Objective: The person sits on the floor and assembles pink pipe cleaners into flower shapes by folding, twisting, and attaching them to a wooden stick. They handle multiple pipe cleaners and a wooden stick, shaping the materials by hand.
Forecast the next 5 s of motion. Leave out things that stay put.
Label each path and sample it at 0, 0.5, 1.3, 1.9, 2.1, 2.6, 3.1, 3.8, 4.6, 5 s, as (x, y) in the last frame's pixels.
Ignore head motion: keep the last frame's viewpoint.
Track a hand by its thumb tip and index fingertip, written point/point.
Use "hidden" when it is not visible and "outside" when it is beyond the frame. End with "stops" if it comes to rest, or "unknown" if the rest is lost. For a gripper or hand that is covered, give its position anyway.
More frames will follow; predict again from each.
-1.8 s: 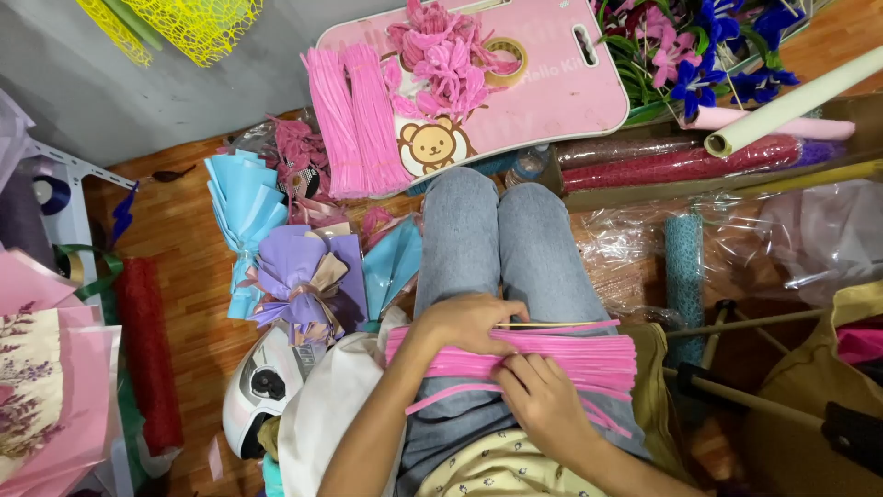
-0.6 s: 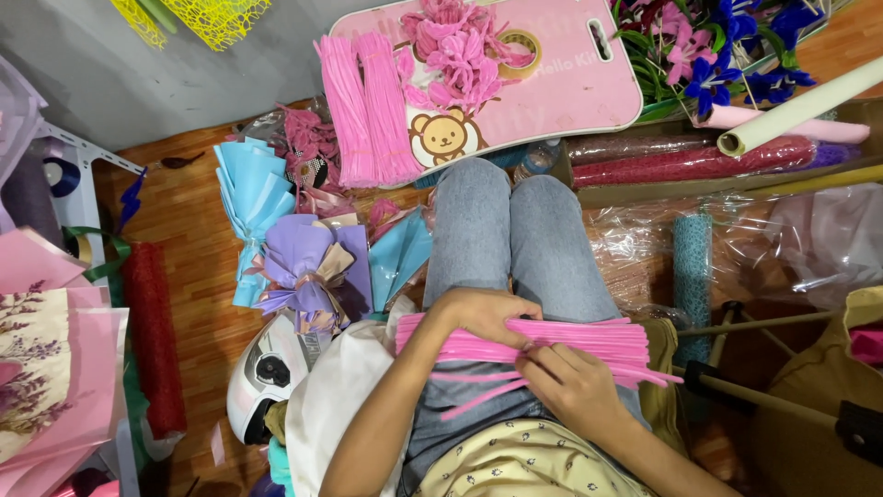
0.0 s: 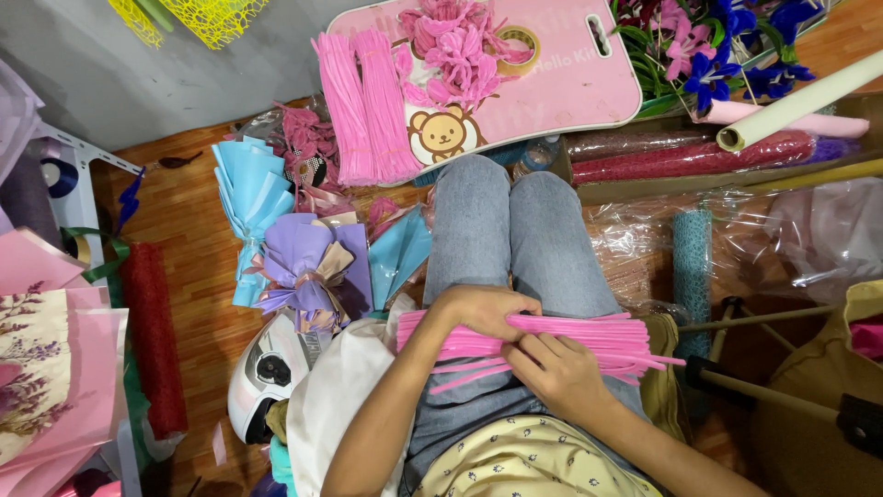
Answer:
small bunch of pink pipe cleaners: (510, 364) (512, 372) (587, 394) (540, 268) (545, 254) (536, 243) (559, 208) (527, 266) (540, 278) (539, 281)
left hand: (521, 338)/(536, 327) (529, 342)/(538, 326) (539, 352)/(527, 337) (547, 362)/(542, 320) (542, 347)/(538, 316) (516, 279)/(534, 285) (528, 274)/(522, 243) (481, 179)/(516, 179) (507, 175)/(558, 168) (511, 178)/(559, 176)
right hand: (508, 349)/(510, 352) (521, 359)/(507, 358) (568, 411)/(572, 410) (524, 287)/(527, 266) (541, 262)/(540, 256) (528, 257)/(515, 254) (561, 221)/(546, 220) (538, 287)/(529, 292) (550, 311)/(541, 320) (546, 315)/(540, 326)

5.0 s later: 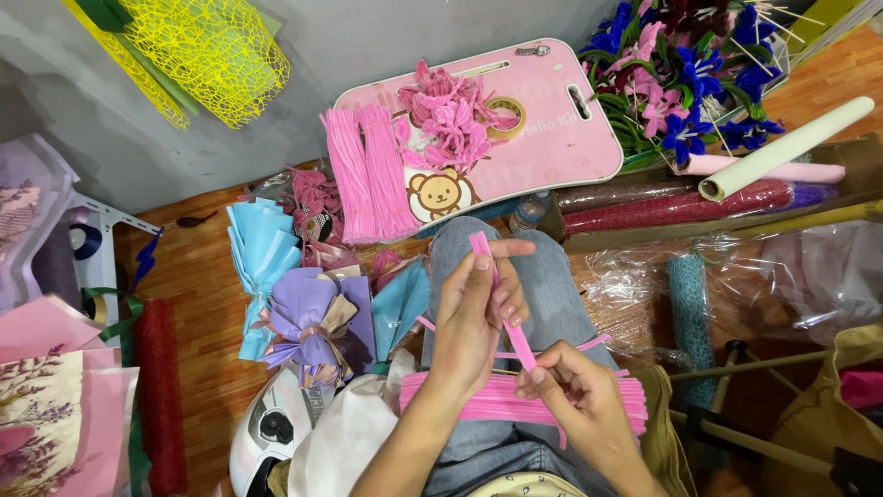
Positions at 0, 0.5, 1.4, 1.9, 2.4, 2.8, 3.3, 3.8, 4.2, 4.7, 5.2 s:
small bunch of pink pipe cleaners: (520, 342) (474, 330) (454, 316) (492, 352) (488, 368) (494, 362) (485, 358) (493, 357) (487, 360) (499, 361) (504, 371)
left hand: (488, 253)/(531, 249) (364, 232)/(375, 232) (316, 248)/(317, 244) (389, 230)/(389, 230) (445, 231)/(440, 251) (466, 235)/(477, 246) (464, 234)/(489, 241) (427, 236)/(442, 232) (428, 234)/(445, 234) (448, 238)/(461, 239) (468, 245)/(481, 247)
right hand: (531, 373)/(526, 384) (532, 405)/(523, 354) (547, 372)/(545, 352) (589, 445)/(586, 422) outside/(551, 488) (537, 478)/(551, 474) (533, 488)/(538, 487) (558, 445)/(549, 442) (529, 451)/(529, 446) (528, 450)/(534, 446) (540, 458)/(529, 456)

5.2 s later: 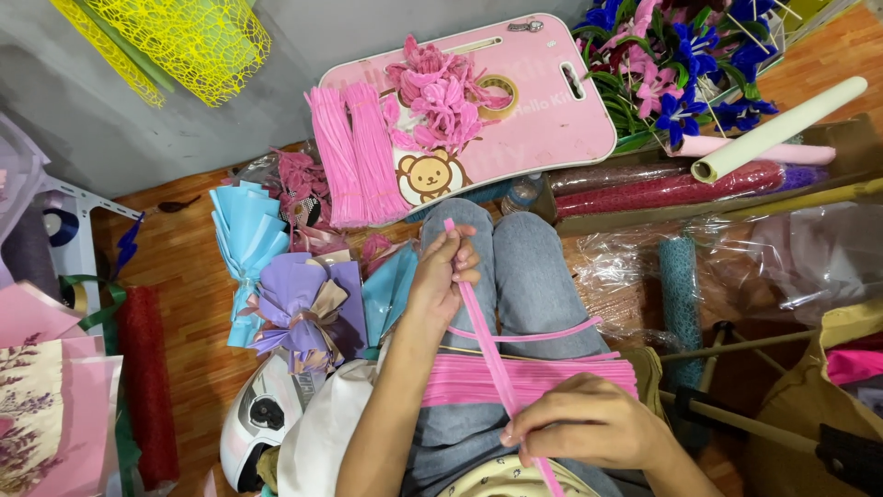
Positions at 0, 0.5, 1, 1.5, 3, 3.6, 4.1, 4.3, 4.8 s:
small bunch of pink pipe cleaners: (494, 359) (498, 357) (474, 355) (480, 353) (543, 298) (530, 288) (468, 292) (469, 295) (448, 321)
left hand: (458, 230)/(471, 232) (458, 231)/(468, 234) (441, 227)/(443, 233) (460, 223)/(473, 245) (549, 302)/(575, 271) (529, 277)/(565, 265) (415, 235)/(451, 244) (402, 238)/(433, 250) (368, 271)/(404, 274)
right hand: (531, 449)/(519, 446) (509, 451)/(505, 447) (510, 472)/(491, 458) (505, 489)/(497, 474) (546, 297)/(531, 290) (535, 295)/(536, 289) (513, 364)/(498, 342) (517, 357)/(514, 340) (486, 377)/(495, 355)

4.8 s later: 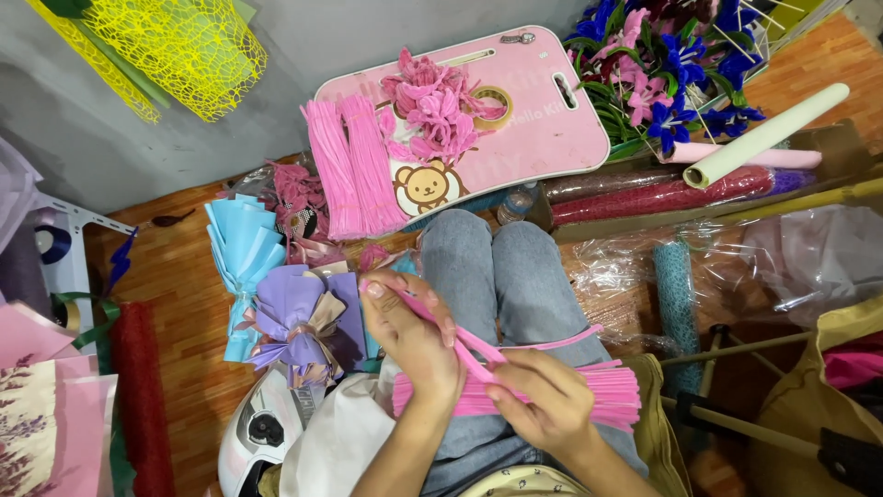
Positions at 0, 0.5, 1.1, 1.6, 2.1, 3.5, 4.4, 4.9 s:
small bunch of pink pipe cleaners: (453, 334) (465, 338) (469, 339) (451, 326) (448, 321) (448, 316) (491, 329) (513, 307)
left hand: (372, 286)/(408, 288) (393, 284)/(425, 290) (400, 276)/(421, 282) (376, 269)/(401, 274) (376, 270)/(401, 272) (374, 269)/(395, 271) (484, 251)/(512, 272) (508, 266)/(543, 266)
right hand: (492, 389)/(500, 366) (492, 368)/(509, 372) (470, 398)/(507, 343) (494, 355)/(486, 358) (479, 353)/(488, 355) (485, 346)/(489, 353) (497, 344)/(480, 349) (499, 325)/(497, 335)

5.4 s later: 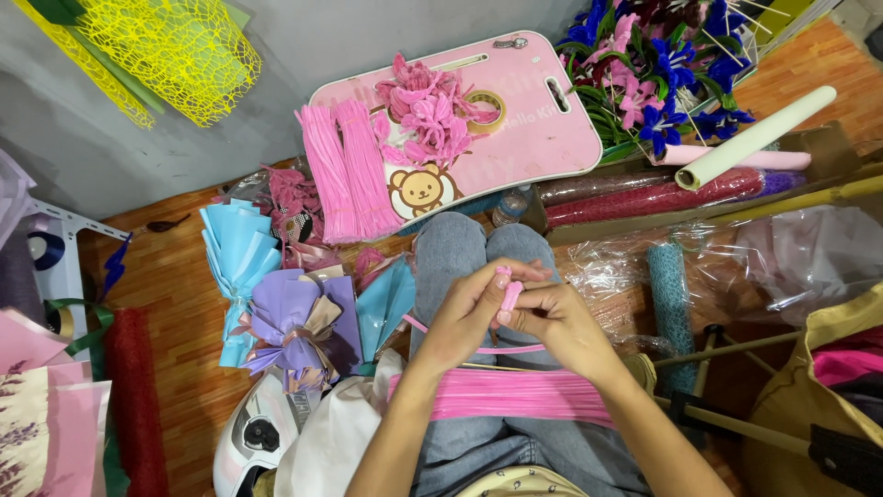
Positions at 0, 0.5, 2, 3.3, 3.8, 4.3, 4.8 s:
small bunch of pink pipe cleaners: (509, 293) (509, 278) (504, 309) (512, 271) (518, 277) (516, 274) (507, 274)
left hand: (509, 269)/(546, 271) (523, 278)/(547, 277) (483, 299)/(469, 316) (507, 275)/(505, 248) (517, 281)/(514, 270) (506, 273)/(508, 267) (512, 276)/(522, 264)
right hand: (494, 315)/(488, 326) (490, 304)/(485, 316) (529, 314)/(517, 317) (553, 263)/(540, 292) (532, 287)/(534, 265) (538, 279)/(535, 274) (536, 264)/(530, 267)

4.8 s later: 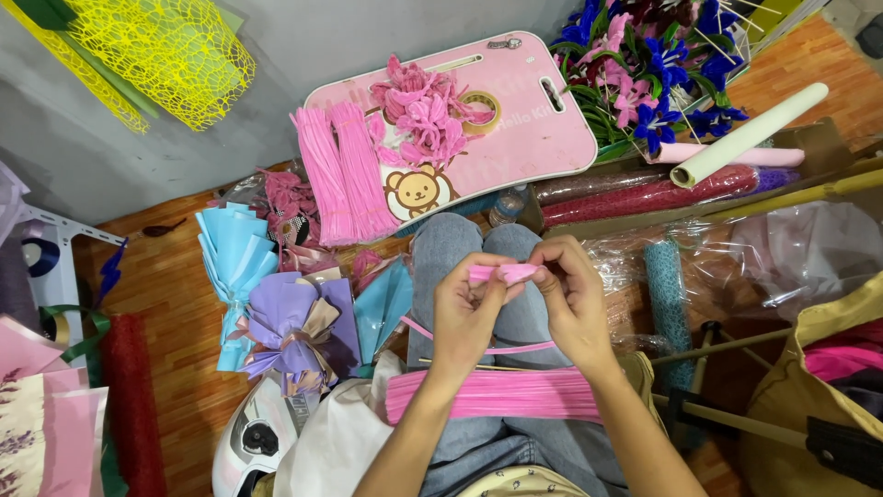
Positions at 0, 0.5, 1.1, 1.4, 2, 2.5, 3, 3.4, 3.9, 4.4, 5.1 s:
small bunch of pink pipe cleaners: (504, 273) (449, 260) (449, 257) (445, 257) (428, 251) (426, 247) (491, 284) (512, 298) (523, 308) (519, 294) (494, 276)
single pink pipe cleaner: (502, 351) (491, 360) (486, 365) (501, 349) (482, 366) (542, 339) (463, 298) (510, 271) (530, 263) (542, 261) (538, 273)
thin wooden stick: (491, 367) (491, 367) (491, 367) (480, 353) (542, 374) stops
left hand: (509, 275)/(518, 264) (446, 268)/(456, 250) (450, 267)/(455, 247) (444, 263)/(447, 246) (429, 253)/(432, 241) (430, 253)/(433, 237) (498, 288)/(488, 264) (516, 301)/(504, 285) (530, 310)/(520, 296) (526, 295)/(525, 278) (521, 278)/(522, 264)
right hand: (532, 263)/(526, 266) (505, 363)/(500, 353) (488, 372)/(491, 360) (505, 358)/(508, 355) (488, 366)/(487, 367) (554, 341)/(539, 339) (491, 326)/(499, 313) (530, 289)/(552, 272) (546, 275)/(549, 270) (544, 279)/(546, 258) (531, 279)/(531, 271)

